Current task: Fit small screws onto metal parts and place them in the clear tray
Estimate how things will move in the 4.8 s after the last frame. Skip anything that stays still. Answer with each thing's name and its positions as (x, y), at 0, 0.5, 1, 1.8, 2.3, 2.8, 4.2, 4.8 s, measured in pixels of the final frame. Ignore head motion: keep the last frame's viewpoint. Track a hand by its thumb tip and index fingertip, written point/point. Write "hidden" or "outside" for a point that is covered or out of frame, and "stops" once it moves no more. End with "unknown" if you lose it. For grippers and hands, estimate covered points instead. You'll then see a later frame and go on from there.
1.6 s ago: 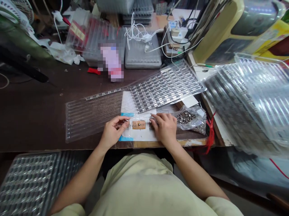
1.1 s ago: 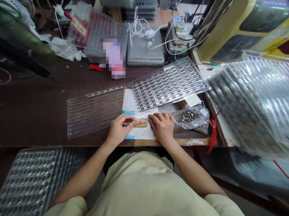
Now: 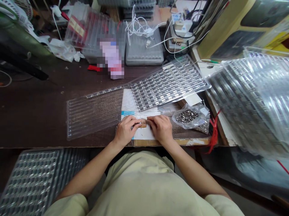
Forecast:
small silver metal part: (140, 124) (138, 118) (138, 118) hidden hidden hidden hidden hidden
small silver metal part: hidden hidden hidden hidden hidden (132, 83) (137, 120) (136, 119)
left hand: (140, 123)/(142, 121) (135, 120)/(137, 118) (139, 120)/(139, 118) (146, 124)/(147, 123) (125, 84)/(125, 85) (131, 83)/(131, 84) (136, 121)/(138, 119) (136, 119)/(137, 117)
right hand: (148, 120)/(148, 120) (144, 125)/(142, 118) (162, 126)/(161, 126) (161, 125)/(158, 124) (140, 123)/(139, 123) (139, 123)/(137, 121) (142, 123)/(142, 123) (150, 122)/(149, 120)

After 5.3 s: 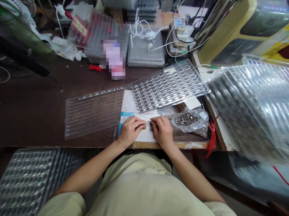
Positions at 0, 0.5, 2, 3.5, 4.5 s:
small silver metal part: (145, 124) (144, 118) hidden hidden hidden
small silver metal part: hidden hidden (136, 86) (137, 121) (146, 123)
left hand: (145, 125)/(147, 123) (141, 115)/(143, 113) (134, 87)/(134, 86) (136, 122)/(138, 120) (145, 126)/(147, 123)
right hand: (153, 122)/(151, 121) (148, 123)/(146, 123) (158, 128)/(155, 127) (140, 125)/(140, 124) (149, 122)/(150, 124)

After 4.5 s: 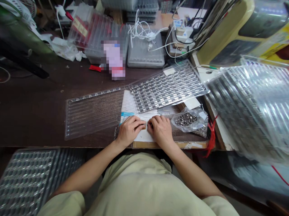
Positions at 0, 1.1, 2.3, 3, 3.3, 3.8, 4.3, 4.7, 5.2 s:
small silver metal part: hidden hidden (132, 90) (131, 127) (137, 125) (139, 125) (136, 120) (137, 119) (145, 124)
left hand: (145, 126)/(147, 123) (146, 126)/(147, 124) (133, 92)/(132, 89) (131, 129)/(132, 125) (136, 127)/(137, 124) (139, 126)/(141, 123) (135, 122)/(136, 119) (137, 121)/(138, 119) (144, 125)/(146, 122)
right hand: (150, 122)/(150, 124) (152, 122)/(149, 121) (160, 133)/(162, 123) (161, 127)/(159, 127) (159, 129)/(155, 128) (156, 128)/(153, 127) (140, 126)/(140, 121) (148, 126)/(148, 125) (153, 123)/(149, 121)

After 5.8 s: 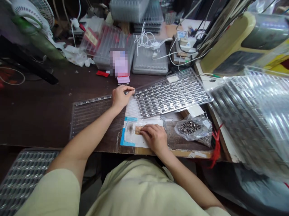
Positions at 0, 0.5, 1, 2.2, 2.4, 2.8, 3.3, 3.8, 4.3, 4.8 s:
small silver metal part: hidden hidden (135, 95) (142, 130) (142, 130) (139, 127) (140, 127) (147, 130) (141, 117) hidden
left hand: (135, 93)/(135, 91) (129, 91)/(130, 91) (136, 96)/(135, 92) (143, 132)/(143, 128) (143, 132)/(143, 129) (138, 128)/(139, 126) (141, 128)/(141, 126) (147, 131)/(148, 129) (141, 116)/(142, 114) (121, 96)/(122, 95)
right hand: (142, 131)/(142, 131) (142, 130)/(141, 127) (163, 132)/(162, 126) (161, 132)/(157, 130) (160, 132)/(157, 131) (142, 130)/(142, 129) (152, 132)/(153, 132) (156, 131)/(155, 132) (154, 131)/(152, 130) (142, 130)/(141, 129)

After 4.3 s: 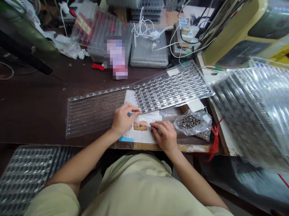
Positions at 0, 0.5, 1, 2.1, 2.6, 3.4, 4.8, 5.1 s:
small silver metal part: hidden hidden (135, 83) (141, 125) (137, 121) (144, 123) hidden hidden
left hand: (140, 111)/(140, 108) (119, 90)/(119, 90) (134, 84)/(134, 84) (141, 126)/(142, 124) (136, 123)/(137, 120) (144, 124)/(145, 121) (122, 88)/(123, 88) (137, 85)/(136, 86)
right hand: (153, 126)/(151, 125) (140, 126)/(139, 125) (161, 131)/(159, 125) (157, 129)/(158, 130) (141, 125)/(141, 124) (151, 124)/(151, 124) (140, 125)/(139, 124) (160, 128)/(157, 123)

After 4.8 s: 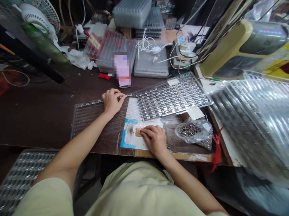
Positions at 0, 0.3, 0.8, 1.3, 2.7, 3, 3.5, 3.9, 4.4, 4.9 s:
small silver metal part: hidden (140, 94) (139, 129) (142, 132) (143, 126) (150, 132) (148, 132) (130, 97) hidden hidden
small silver metal part: hidden hidden hidden hidden hidden hidden hidden hidden (139, 94) (136, 126)
left hand: (126, 97)/(126, 96) (140, 93)/(138, 94) (138, 132)/(139, 129) (143, 133)/(144, 131) (143, 129)/(144, 126) (149, 134)/(150, 131) (149, 134)/(150, 132) (128, 97)/(127, 97) (139, 94)/(138, 95) (135, 126)/(137, 123)
right hand: (142, 132)/(140, 131) (161, 135)/(158, 131) (165, 142)/(164, 145) (160, 138)/(156, 137) (150, 130)/(152, 129) (153, 130)/(154, 130) (154, 130)/(152, 129) (141, 132)/(142, 132) (154, 132)/(152, 127) (165, 130)/(163, 130)

